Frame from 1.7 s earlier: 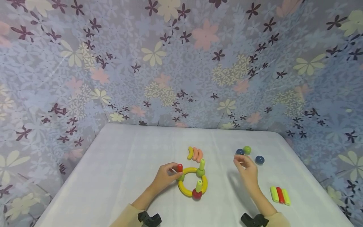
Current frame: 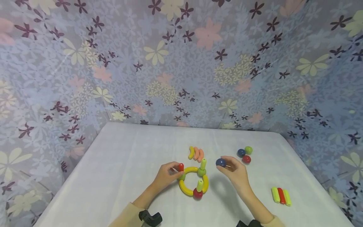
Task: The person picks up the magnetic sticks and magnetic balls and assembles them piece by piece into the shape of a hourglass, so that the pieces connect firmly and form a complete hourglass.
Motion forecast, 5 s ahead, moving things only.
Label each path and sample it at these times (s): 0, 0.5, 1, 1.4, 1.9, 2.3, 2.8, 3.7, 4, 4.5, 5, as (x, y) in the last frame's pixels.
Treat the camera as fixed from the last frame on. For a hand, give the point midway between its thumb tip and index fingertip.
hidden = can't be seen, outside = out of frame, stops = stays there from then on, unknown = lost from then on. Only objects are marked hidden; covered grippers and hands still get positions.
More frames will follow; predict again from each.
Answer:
dark blue magnetic ball: (221, 163) (202, 177) (202, 177) (202, 177) (202, 177) (202, 177) (201, 176) (199, 170) (199, 169) stops
right hand: (223, 161) (204, 174) (204, 176) (214, 169) (207, 162) (210, 161) (202, 176) (200, 173) (201, 175) (202, 171) (201, 170)

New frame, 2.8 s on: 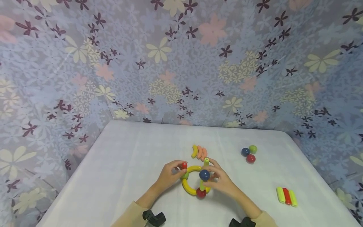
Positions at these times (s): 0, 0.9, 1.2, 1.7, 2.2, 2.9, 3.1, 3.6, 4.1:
dark blue magnetic ball: (205, 175) (202, 169) (202, 169) stops
red straight magnetic stick: (184, 167) (185, 167) (186, 168) (187, 168) (190, 169) stops
left hand: (191, 166) (193, 167) (193, 168) (194, 168) (198, 169) stops
right hand: (206, 175) (203, 173) (204, 175) (205, 171) (205, 169) (205, 168) (206, 168) (240, 170) (284, 183)

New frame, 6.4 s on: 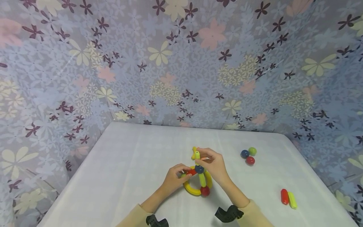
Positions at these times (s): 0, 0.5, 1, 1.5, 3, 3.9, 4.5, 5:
lime green straight magnetic stick: (292, 200) (292, 200) (292, 200) (292, 200) (220, 156) (203, 158) stops
right hand: (200, 154) (201, 157) (249, 165) (296, 188) (225, 150) (208, 152) (241, 147) (253, 156)

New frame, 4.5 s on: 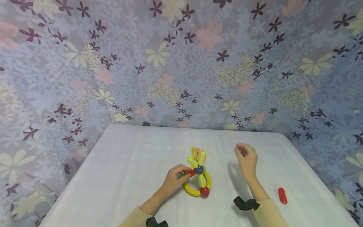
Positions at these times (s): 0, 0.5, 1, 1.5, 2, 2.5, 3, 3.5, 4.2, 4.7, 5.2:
red magnetic ball: (250, 160) (250, 160) (250, 160) (228, 147) (188, 153) stops
dark blue magnetic ball: (244, 154) (244, 154) (244, 154) (244, 154) (244, 154) (244, 154) (244, 154) (244, 154) (243, 154) (227, 145) (206, 147)
left hand: (197, 172) (197, 172) (197, 172) (197, 172) (197, 172) (195, 169) (191, 157) (191, 156) stops
right hand: (239, 147) (252, 156) (252, 158) (232, 145) (193, 151) (190, 154) (192, 153) (232, 143) (245, 151) (229, 143) (209, 145)

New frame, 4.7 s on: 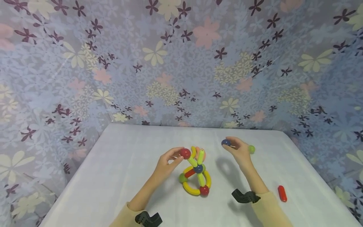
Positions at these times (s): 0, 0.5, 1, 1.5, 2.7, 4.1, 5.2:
dark blue magnetic ball: (226, 143) (204, 146) (204, 147) (207, 148) stops
pink curved magnetic stick: (205, 155) hidden hidden hidden (204, 143) (194, 144) (195, 144)
right hand: (228, 141) (207, 144) (208, 143) (212, 147) (214, 144) (202, 138) (262, 151)

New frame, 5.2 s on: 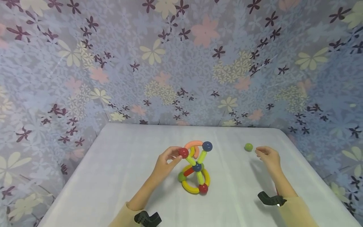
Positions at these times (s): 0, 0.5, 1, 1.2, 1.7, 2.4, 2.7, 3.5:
lime green straight magnetic stick: (202, 157) (202, 157) (202, 157) (202, 157) (202, 157) (200, 155) (197, 154) (187, 167)
dark blue magnetic ball: (207, 146) (207, 146) (207, 146) (207, 146) (207, 146) (203, 145) (198, 143) (177, 167)
pink curved magnetic stick: (194, 143) (194, 143) (194, 143) (194, 143) (194, 143) (192, 143) (188, 144) (178, 154)
red straight magnetic stick: (280, 191) (280, 191) (268, 184) (263, 182) (216, 165) (203, 159) stops
right hand: (260, 149) (278, 174) unknown

